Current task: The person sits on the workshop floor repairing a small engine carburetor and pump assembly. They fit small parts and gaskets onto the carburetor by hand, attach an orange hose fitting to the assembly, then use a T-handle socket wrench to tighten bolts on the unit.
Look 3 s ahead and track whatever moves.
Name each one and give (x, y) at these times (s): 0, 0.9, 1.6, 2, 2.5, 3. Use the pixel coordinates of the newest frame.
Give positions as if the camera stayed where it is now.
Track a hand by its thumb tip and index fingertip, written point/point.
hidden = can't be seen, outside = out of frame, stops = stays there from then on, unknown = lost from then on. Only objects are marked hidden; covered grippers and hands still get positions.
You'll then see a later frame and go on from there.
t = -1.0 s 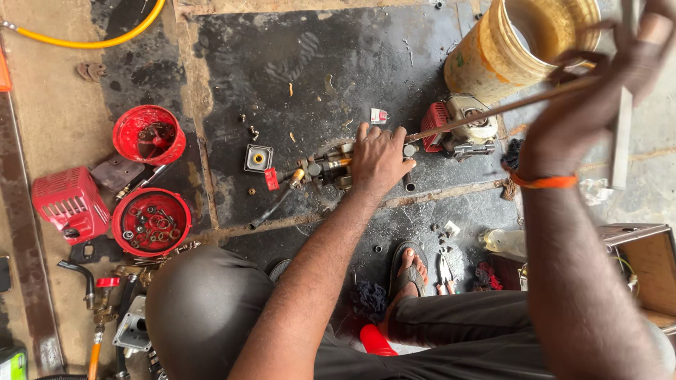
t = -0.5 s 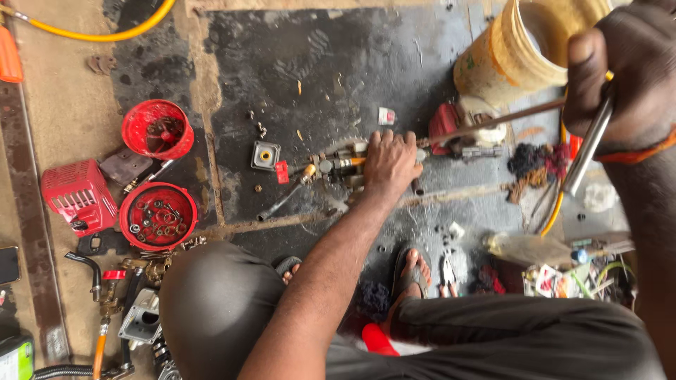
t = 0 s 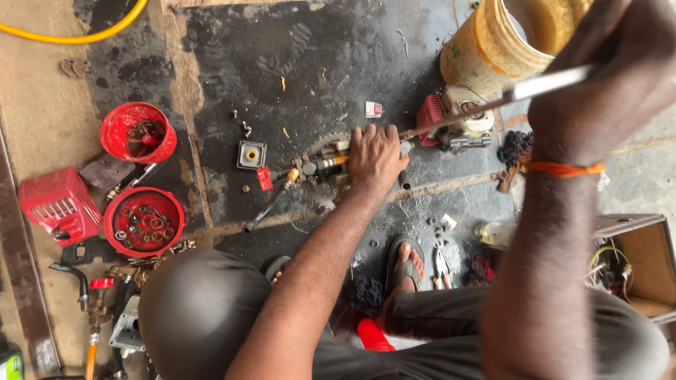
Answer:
T-handle socket wrench: (509, 98) (528, 87) (524, 87) (527, 86) (554, 81) (593, 334)
left hand: (407, 162)/(386, 138) (403, 159)/(384, 141) (406, 163)/(383, 138) (411, 164)/(388, 109) (409, 180)/(397, 143) (391, 183)/(374, 157)
right hand: (624, 3)/(599, 35) outside/(590, 50) (560, 45)/(573, 30) (587, 8)/(572, 34) outside/(670, 34) outside

